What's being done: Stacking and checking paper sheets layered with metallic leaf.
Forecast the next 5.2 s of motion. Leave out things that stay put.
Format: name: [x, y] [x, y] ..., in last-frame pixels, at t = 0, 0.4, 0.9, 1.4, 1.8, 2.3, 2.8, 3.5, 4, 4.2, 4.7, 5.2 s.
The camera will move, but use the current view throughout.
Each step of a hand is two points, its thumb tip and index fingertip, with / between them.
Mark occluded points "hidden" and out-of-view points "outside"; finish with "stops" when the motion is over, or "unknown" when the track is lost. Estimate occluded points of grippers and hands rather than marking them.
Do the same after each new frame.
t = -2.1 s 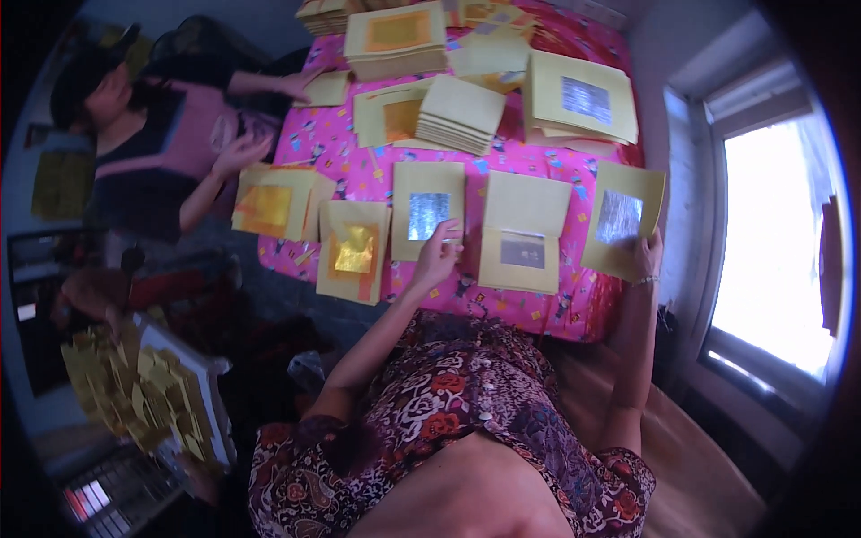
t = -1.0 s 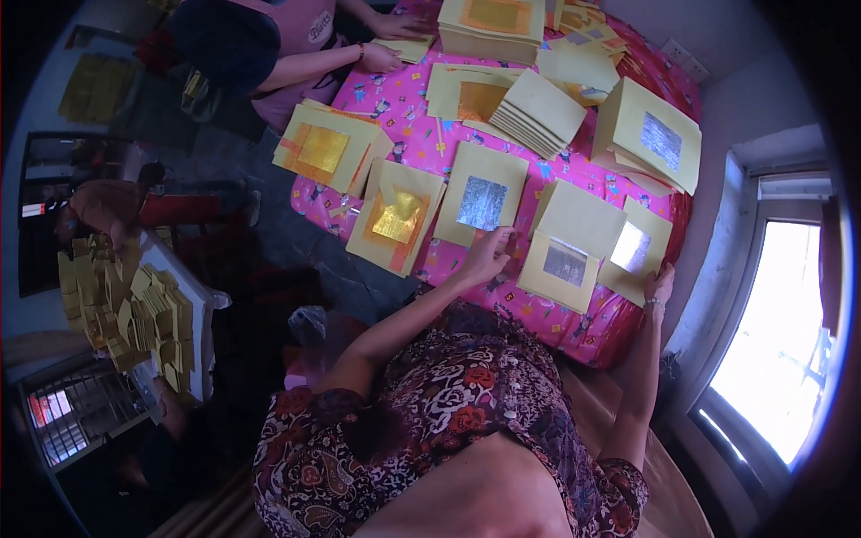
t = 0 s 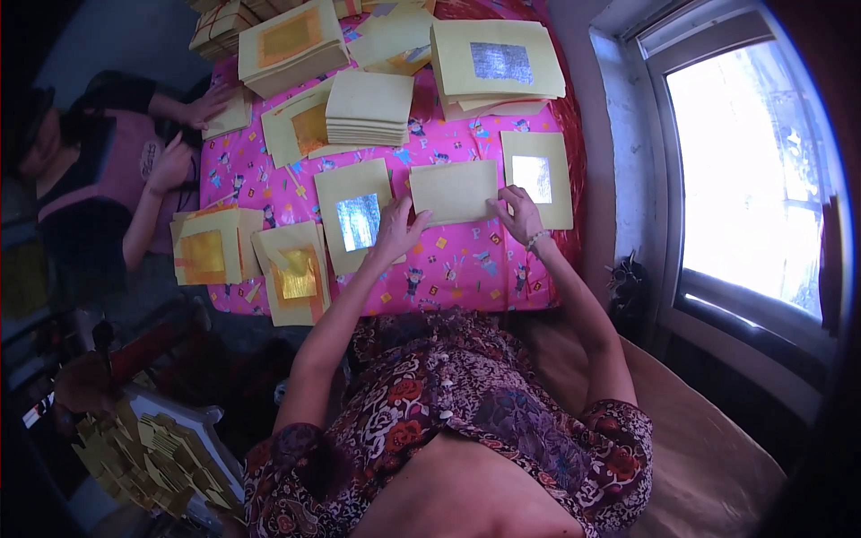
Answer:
small stack of folded yellow paper: [455, 192] [451, 193] [453, 195] [454, 189] [456, 185] [458, 185] [459, 188] [454, 190] [452, 174] stops
left hand: [426, 215]/[418, 191] [426, 211]/[411, 183] [441, 216]/[446, 201] [434, 213]/[444, 190] [419, 217]/[431, 194] [365, 265]/[364, 240] [385, 258]/[384, 238] [376, 262]/[371, 239] [379, 267]/[375, 243] [376, 265]/[372, 242] [373, 266]/[368, 241] [368, 269]/[367, 239]
right hand: [493, 203]/[501, 198] [483, 203]/[480, 179] [471, 211]/[470, 186] [476, 202]/[473, 180] [477, 204]/[474, 185] [419, 255]/[409, 241] [451, 231]/[448, 215] [459, 219]/[446, 203] [454, 207]/[445, 186] [455, 206]/[445, 181] [461, 210]/[449, 186] [421, 246]/[413, 234]

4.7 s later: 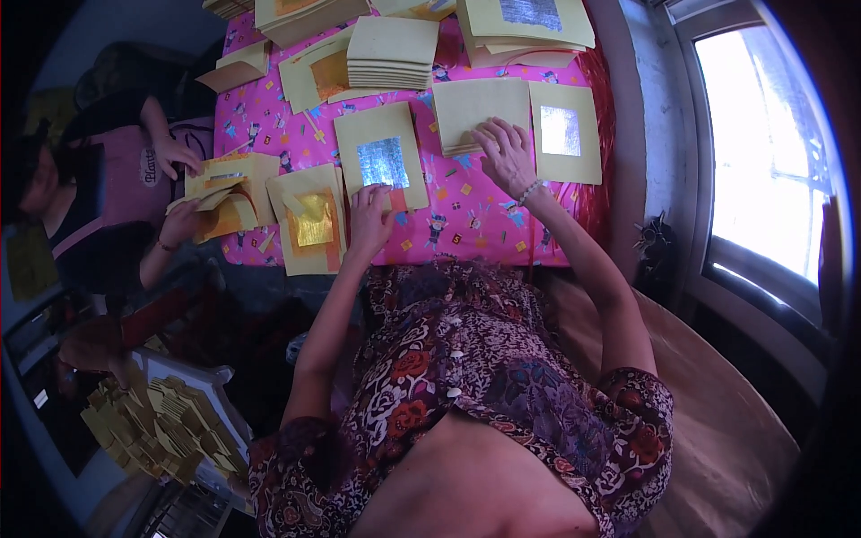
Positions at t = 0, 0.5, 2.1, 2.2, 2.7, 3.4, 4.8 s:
left hand: [393, 212]/[389, 186] [389, 216]/[387, 184] [382, 212]/[381, 187] [383, 212]/[381, 187] [384, 210]/[382, 188] [384, 210]/[382, 188] [359, 196]/[363, 176]
right hand: [488, 157]/[476, 130] [445, 193]/[436, 179] [418, 200]/[422, 194] [418, 199]/[421, 194] [418, 205]/[421, 191] [417, 202]/[421, 191] [420, 171]/[419, 164]

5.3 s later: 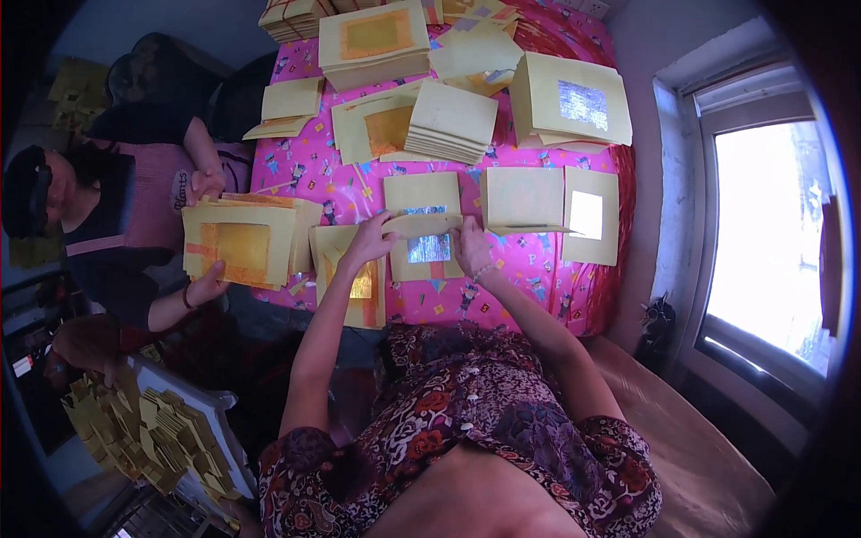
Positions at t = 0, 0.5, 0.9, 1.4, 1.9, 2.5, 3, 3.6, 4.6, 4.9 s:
left hand: [397, 234]/[395, 221] [398, 216]/[386, 206] [396, 213]/[386, 204] [394, 210]/[383, 197] [394, 212]/[394, 205] [414, 213]/[402, 202] [416, 211]/[410, 204] [420, 219]/[406, 199] [428, 223]/[416, 218] [426, 221]/[416, 217]
right hand: [455, 230]/[463, 222] [455, 215]/[463, 212] [454, 204]/[462, 204] [453, 203]/[462, 203] [451, 202]/[461, 200] [450, 200]/[461, 195] [438, 216]/[441, 212] [434, 222]/[440, 219] [437, 222]/[442, 220] [431, 227]/[438, 216]

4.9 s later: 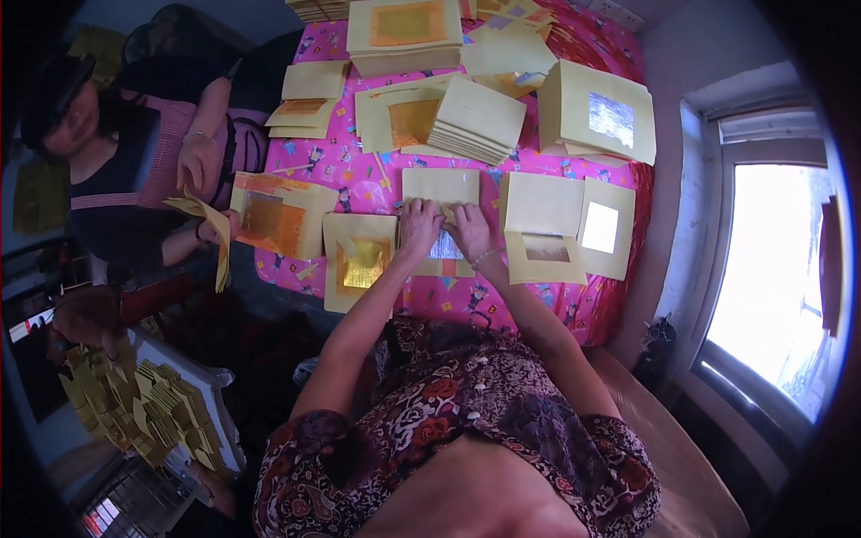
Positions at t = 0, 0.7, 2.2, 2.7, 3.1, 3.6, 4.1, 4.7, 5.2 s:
small stack of folded yellow paper: [543, 225] [543, 225] [513, 193] [530, 211] [532, 214] [532, 231] [525, 221] stops
thin bunch of silver-leaf sheets with orange mark: [441, 191] [445, 190] [569, 217] [541, 204] [538, 205] [536, 222] [532, 212] stops
left hand: [441, 215]/[432, 210] [424, 198]/[422, 200] [508, 214]/[499, 195] [491, 198]/[489, 187] [510, 211]/[493, 195] [511, 227]/[493, 211] [515, 218]/[493, 201] [452, 146]/[448, 145] [457, 138]/[452, 140]
right hand: [446, 222]/[454, 212] [448, 215]/[451, 210] [589, 229]/[593, 217] [559, 213]/[572, 205] [557, 217]/[572, 206] [553, 234]/[566, 230] [525, 158]/[535, 133] [479, 162]/[478, 118] [477, 159]/[484, 112]

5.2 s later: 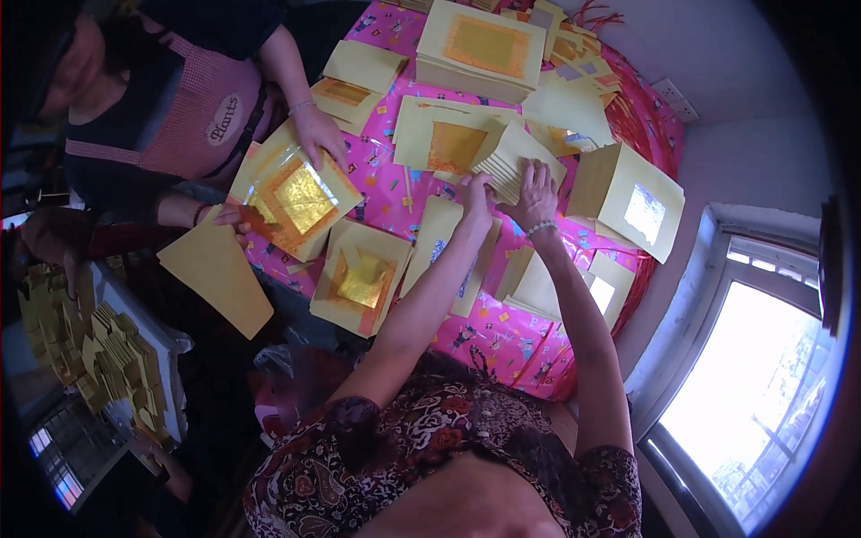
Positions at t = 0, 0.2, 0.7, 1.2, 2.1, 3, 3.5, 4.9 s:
thick stack of folded yellow paper: [517, 163] [522, 161] [545, 121] [626, 260] [614, 305] [604, 312] [599, 318] [597, 318]
yellow paper sheets with gold leaf: [447, 141] [447, 141] [447, 141] [454, 141] [463, 131] [453, 123] [471, 129] [453, 129]
yellow paper sheets with gold leaf: hidden hidden [512, 174] [512, 174] [512, 174] [512, 174] [512, 174] [491, 168]
left hand: [489, 177]/[484, 177] [499, 172]/[493, 169] [464, 189]/[454, 177] [458, 178]/[462, 154] [466, 155]/[482, 143] [444, 135]/[457, 127] [476, 159]/[494, 149] [471, 176]/[490, 164]
right hand: [503, 204]/[527, 163] [508, 192]/[533, 160] [537, 151]/[571, 140] [622, 296]/[643, 272] [607, 337]/[622, 316] [593, 343]/[607, 322] [586, 345]/[598, 327] [587, 347]/[597, 328]

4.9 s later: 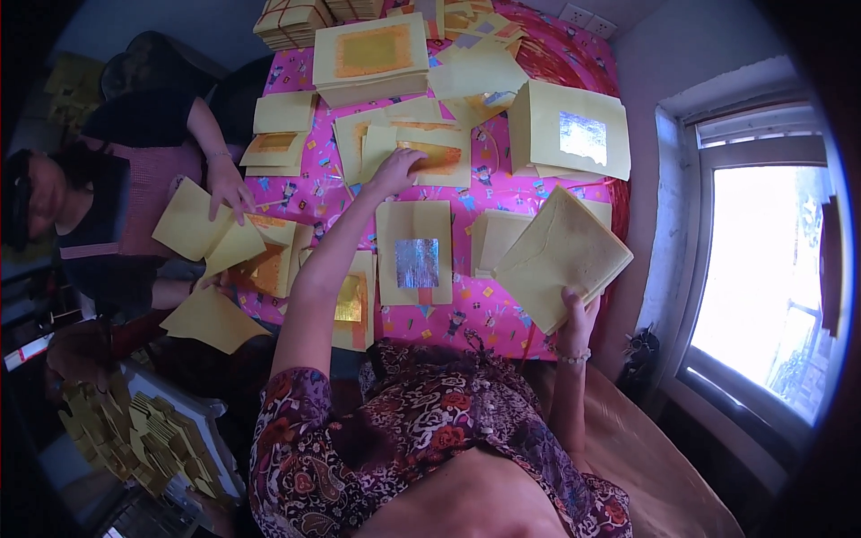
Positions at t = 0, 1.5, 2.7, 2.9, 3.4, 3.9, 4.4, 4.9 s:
thick stack of folded yellow paper: [564, 258] [562, 261] [580, 289] [565, 296] [543, 290] [549, 298] stops
yellow paper sheets with gold leaf: [422, 157] [393, 121] [396, 135] stops
left hand: [414, 172]/[426, 155] [375, 142]/[389, 120] [439, 287]/[440, 270] [443, 286]/[443, 270] [444, 283]/[443, 267] [437, 277]/[436, 261] [411, 283]/[414, 262] [412, 280]/[415, 261]
right hand: [568, 292]/[578, 270] [567, 294]/[576, 271] [573, 326]/[602, 314] [561, 324]/[588, 309] [528, 316]/[547, 303] [543, 308]/[554, 300] [445, 285]/[444, 267] [440, 278]/[440, 262]

